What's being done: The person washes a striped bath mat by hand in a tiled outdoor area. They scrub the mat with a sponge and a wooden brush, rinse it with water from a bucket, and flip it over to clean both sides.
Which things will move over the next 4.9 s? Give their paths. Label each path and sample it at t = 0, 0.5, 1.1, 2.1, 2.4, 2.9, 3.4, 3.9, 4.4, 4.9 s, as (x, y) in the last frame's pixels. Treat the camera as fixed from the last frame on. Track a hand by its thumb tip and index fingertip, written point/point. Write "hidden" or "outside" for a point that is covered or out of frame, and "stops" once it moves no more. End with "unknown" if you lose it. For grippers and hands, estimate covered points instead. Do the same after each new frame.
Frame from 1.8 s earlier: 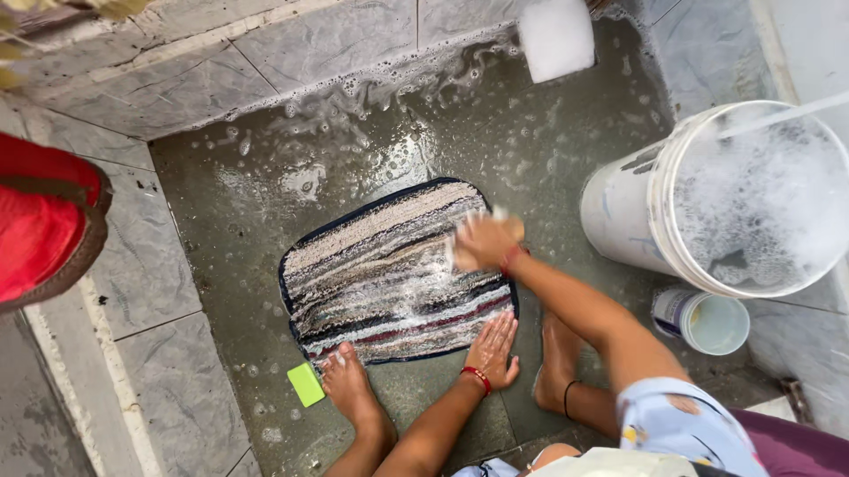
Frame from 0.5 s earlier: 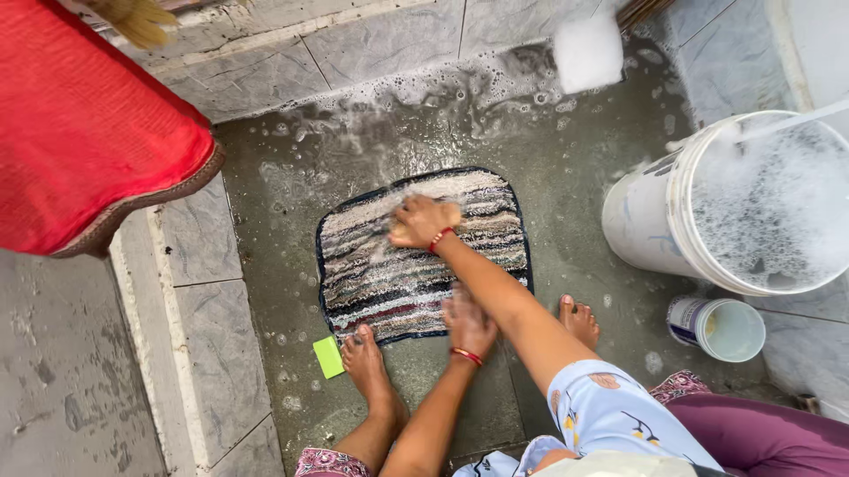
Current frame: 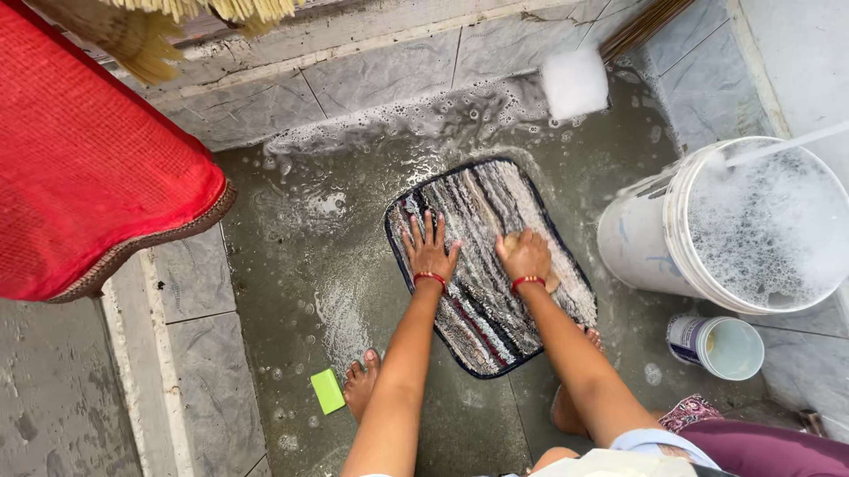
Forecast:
striped bath mat: (488, 265) (485, 235) (482, 267) (482, 267) (482, 267) (482, 267) (466, 288) (466, 288) (456, 302) (445, 295)
wooden scrub brush: (529, 262) (521, 211) (488, 277) (458, 347) (364, 225) (406, 203) (475, 279) (543, 412) stops
left hand: (460, 243)/(442, 217) (510, 345)/(496, 328) (521, 390)/(515, 382) (533, 424)/(534, 370) (540, 423)/(530, 377) (530, 427)/(534, 372) (442, 323)/(417, 306) (429, 308)/(408, 315) (375, 309)/(361, 309) (397, 279)/(367, 266)
right hand: (498, 237)/(524, 233) (492, 198)/(514, 195) (464, 299)/(469, 274) (448, 377)/(423, 349) (347, 246)/(343, 212) (398, 223)/(398, 202) (484, 182)/(454, 197) (552, 239)/(557, 230) (741, 225)/(724, 224) (683, 182)/(665, 181)

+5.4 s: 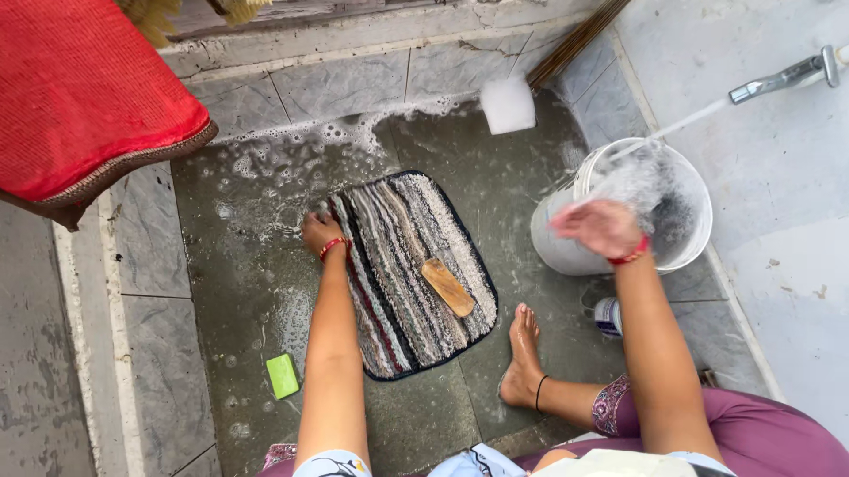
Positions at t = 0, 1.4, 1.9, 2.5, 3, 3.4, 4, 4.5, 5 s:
wooden scrub brush: (447, 288) (473, 309) (438, 310) (428, 330) (392, 299) (339, 212) (361, 207) (362, 207) (350, 220)
left hand: (326, 213)/(316, 217) (496, 384)/(500, 342) (499, 387)/(504, 339) (501, 399)/(510, 349) (496, 397)/(504, 351) (496, 364)/(495, 334) (345, 235)/(326, 215) (346, 239)/(320, 221) (348, 236)/(318, 222)
right hand: (597, 207)/(566, 213) (442, 322)/(431, 313) (398, 289)/(403, 280) (401, 358)/(381, 348) (369, 304)/(367, 297) (321, 234)/(313, 221) (364, 219)/(367, 204) (368, 208)/(365, 209) (357, 226)/(350, 212)

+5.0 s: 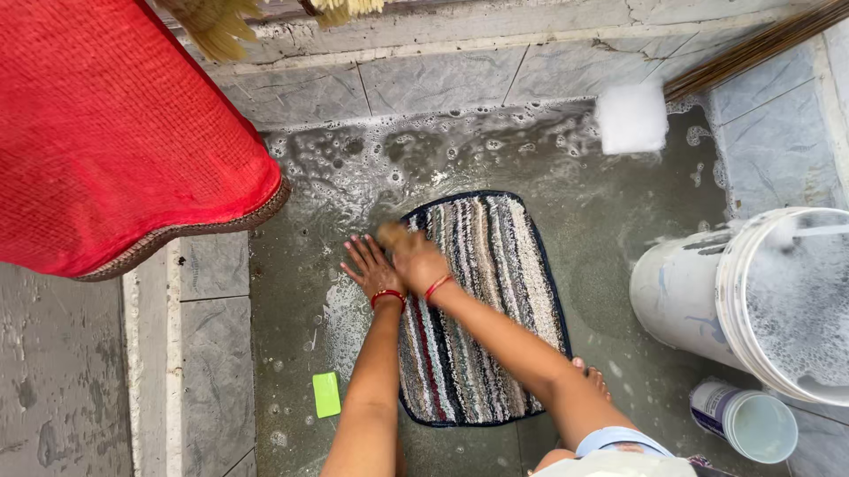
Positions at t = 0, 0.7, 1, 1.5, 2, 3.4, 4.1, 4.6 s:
wooden scrub brush: (402, 248) (573, 311) (565, 311) (576, 337) stops
left hand: (395, 254)/(365, 234) (385, 246)/(356, 226) (401, 288)/(370, 257) (455, 396)/(468, 353) (488, 388)/(495, 329) (834, 192)/(814, 184) (597, 258)/(586, 249) (551, 338)/(552, 328)
right hand: (408, 251)/(402, 232) (552, 311)/(575, 296) (538, 315)/(565, 293) (578, 371)/(570, 320) (715, 290)/(715, 263) outside/(847, 177) (642, 236)/(627, 245) (609, 463)/(539, 406)

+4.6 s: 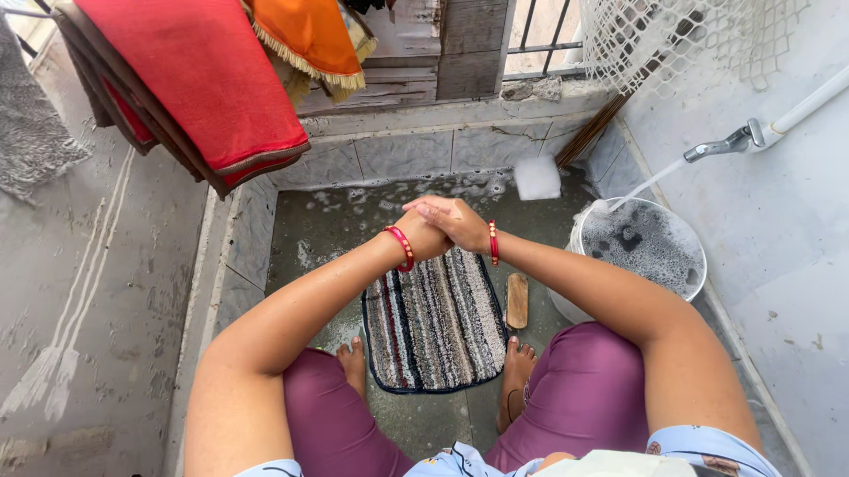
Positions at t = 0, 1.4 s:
left hand: (448, 238)/(451, 235) (389, 280)/(395, 254)
right hand: (422, 208)/(406, 213) (462, 251)/(465, 231)

